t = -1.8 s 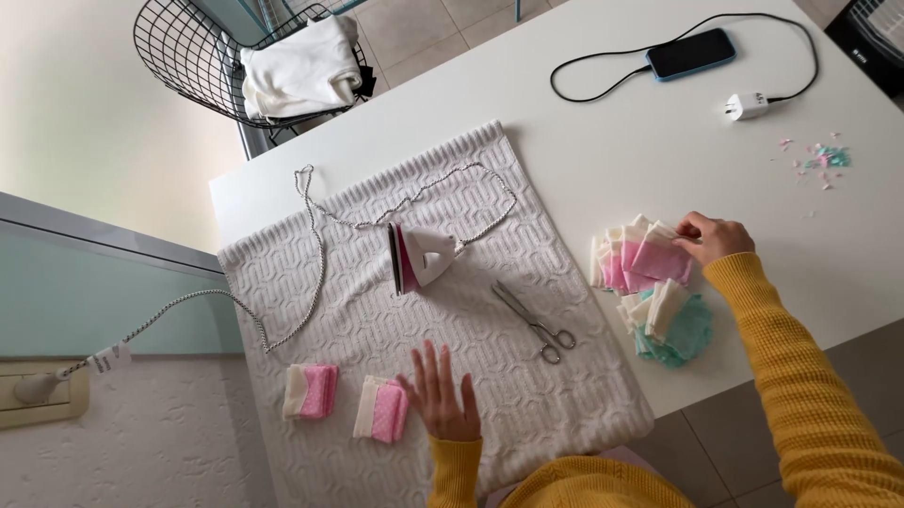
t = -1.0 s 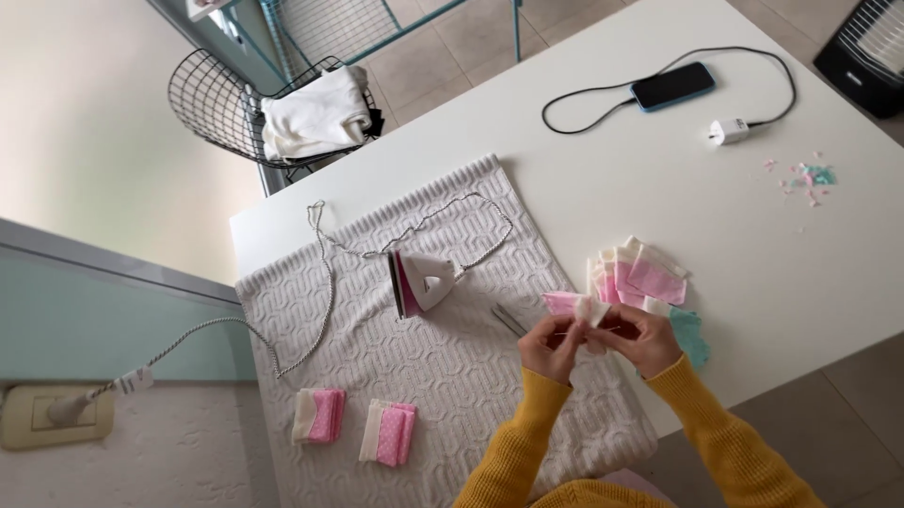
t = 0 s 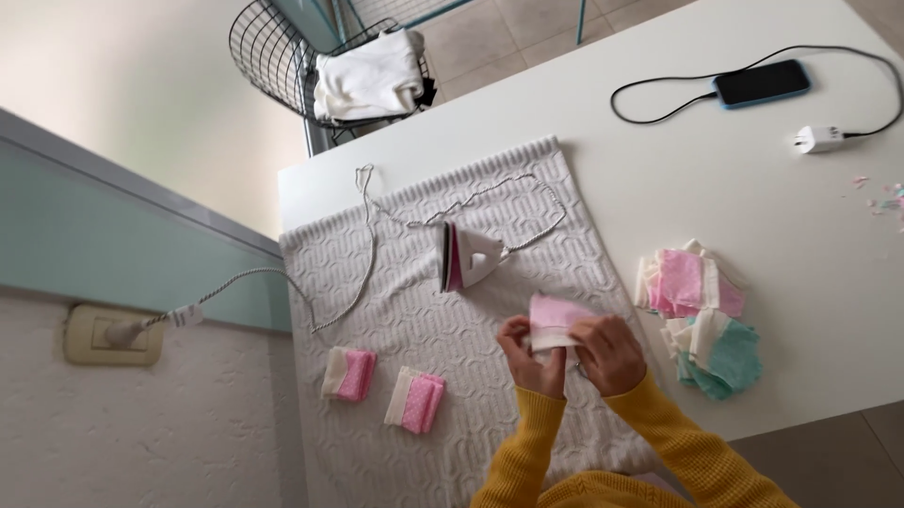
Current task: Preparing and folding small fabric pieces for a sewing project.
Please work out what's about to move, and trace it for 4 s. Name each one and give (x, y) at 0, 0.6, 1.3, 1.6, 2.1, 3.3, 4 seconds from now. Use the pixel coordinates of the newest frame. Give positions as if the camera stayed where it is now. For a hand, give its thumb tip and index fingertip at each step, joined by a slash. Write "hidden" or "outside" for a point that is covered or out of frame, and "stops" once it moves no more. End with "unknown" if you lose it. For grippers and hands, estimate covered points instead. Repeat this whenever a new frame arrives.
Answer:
pink and cream fabric pouch: (557, 322) (534, 354) (561, 360) (546, 373) (559, 372) (577, 397) (555, 357)
left hand: (560, 332)/(532, 322) (522, 338)/(507, 350) (554, 381)/(560, 378) (509, 356)/(531, 369) (515, 359)/(538, 368) (532, 388)/(533, 380) (534, 388)/(540, 387)
right hand: (576, 341)/(576, 329) (543, 370)/(549, 368) (559, 349)/(559, 334) (580, 367)/(573, 378) (588, 355)/(577, 378) (590, 364)/(591, 383) (574, 342)/(558, 340)

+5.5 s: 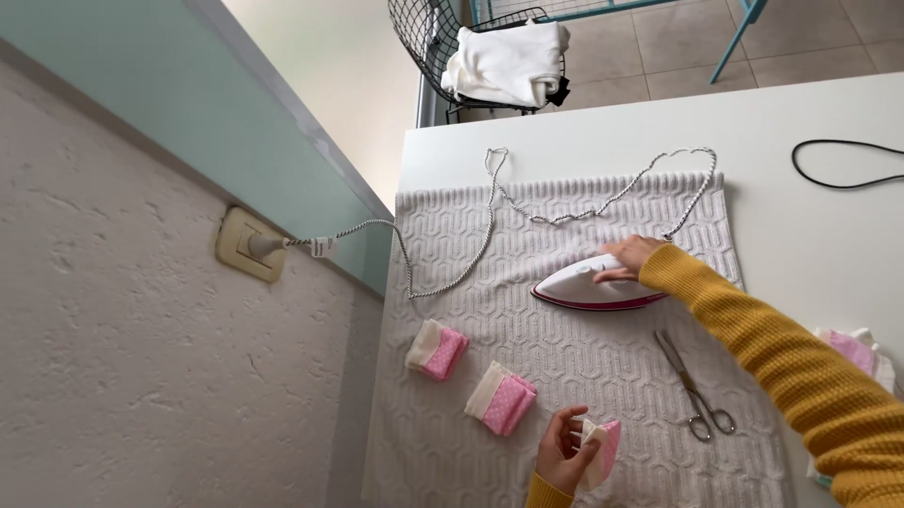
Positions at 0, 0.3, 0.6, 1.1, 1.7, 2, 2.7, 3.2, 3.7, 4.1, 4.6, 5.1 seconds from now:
pink and cream fabric pouch: (600, 449) (606, 447) (608, 453) (608, 452) (601, 433) (610, 428) (630, 423) (633, 423) (638, 418) (644, 418) (648, 434) (649, 435)
white and pink iron: (596, 284) (599, 283) (598, 287) (586, 279) (596, 237) (610, 238) stops
metal scissors: (692, 391) (692, 391) (692, 391) (692, 391) (692, 391) (692, 391) (692, 391) (688, 376) (674, 494) (675, 475) (688, 484) (691, 485)
left hand: (598, 442)/(586, 410) (602, 441)/(590, 410) (602, 445)/(591, 412) (604, 444)/(593, 412) (585, 416)/(580, 408) (594, 410)/(595, 402) (608, 440)/(594, 420) (611, 433)/(619, 421) (624, 422)/(623, 417) (648, 434)/(635, 416) (619, 409)/(623, 400) (637, 418)/(638, 406)
right hand: (599, 284)/(598, 267) (599, 285)/(591, 267) (599, 287)/(595, 267) (586, 260)/(586, 265) (614, 253)/(628, 229) (641, 330)/(640, 318) (682, 406)/(703, 383) (687, 397)/(696, 383) (668, 506)/outside (656, 473)/(640, 488) (662, 474)/(643, 481) (669, 476)/(645, 478)

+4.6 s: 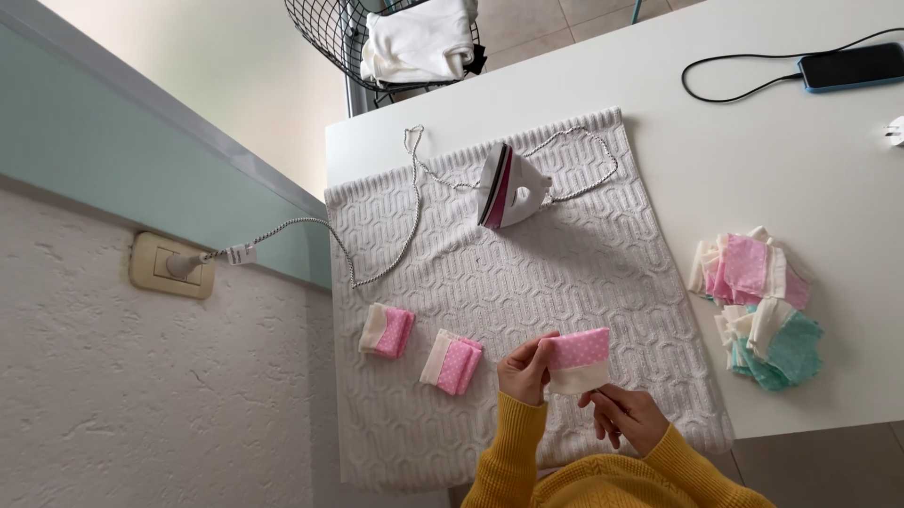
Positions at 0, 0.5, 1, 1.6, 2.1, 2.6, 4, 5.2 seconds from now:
pink and cream fabric pouch: (578, 361) (577, 361) (577, 363) (579, 365) (576, 368) (576, 359) (570, 356) (551, 343)
metal scissors: (599, 394) (599, 394) (600, 398) hidden hidden hidden hidden (621, 359)
left hand: (545, 343)/(551, 334) (559, 347)/(561, 336) (560, 349)/(563, 341) (553, 343)/(559, 335) (552, 346)/(558, 340) (547, 341)/(556, 335) (541, 339)/(544, 328) (525, 330)/(529, 334)
right hand: (597, 394)/(583, 405) (602, 394)/(583, 402) (598, 394)/(581, 403) (592, 393)/(576, 402) (594, 395)/(577, 405) (592, 392)/(576, 402) (587, 388)/(573, 400) (570, 315)/(573, 328)

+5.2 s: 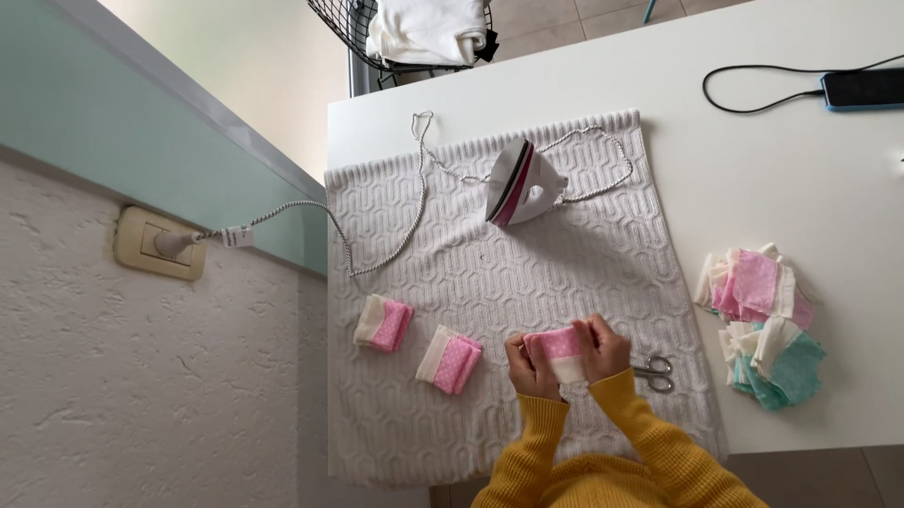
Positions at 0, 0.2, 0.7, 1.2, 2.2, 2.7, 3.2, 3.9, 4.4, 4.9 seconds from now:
pink and cream fabric pouch: (558, 353) (564, 352) (530, 328) (524, 319) (446, 364) (443, 369) (443, 371) (442, 368) (441, 335) (458, 332)
stack of pink and cream pouches: (449, 360) (449, 360) (449, 360) (449, 360) (449, 360) (449, 360) (451, 375) (448, 373) (442, 339) (457, 336)
left hand: (533, 338)/(535, 342) (535, 337)/(536, 343) (526, 351)/(536, 343) (534, 350)/(531, 319) (438, 374)/(420, 368) (437, 370)/(419, 368) (429, 372)/(421, 370) (440, 371)/(416, 365) (481, 358)/(448, 327) (543, 337)/(530, 306)
right hand: (579, 325)/(580, 338) (584, 321)/(588, 335) (578, 339)/(572, 333) (535, 335)/(531, 300) (451, 352)/(457, 340) (455, 350)/(459, 335) (452, 358)/(448, 335) (450, 353)/(452, 340) (512, 327)/(506, 315) (761, 309)/(782, 301)

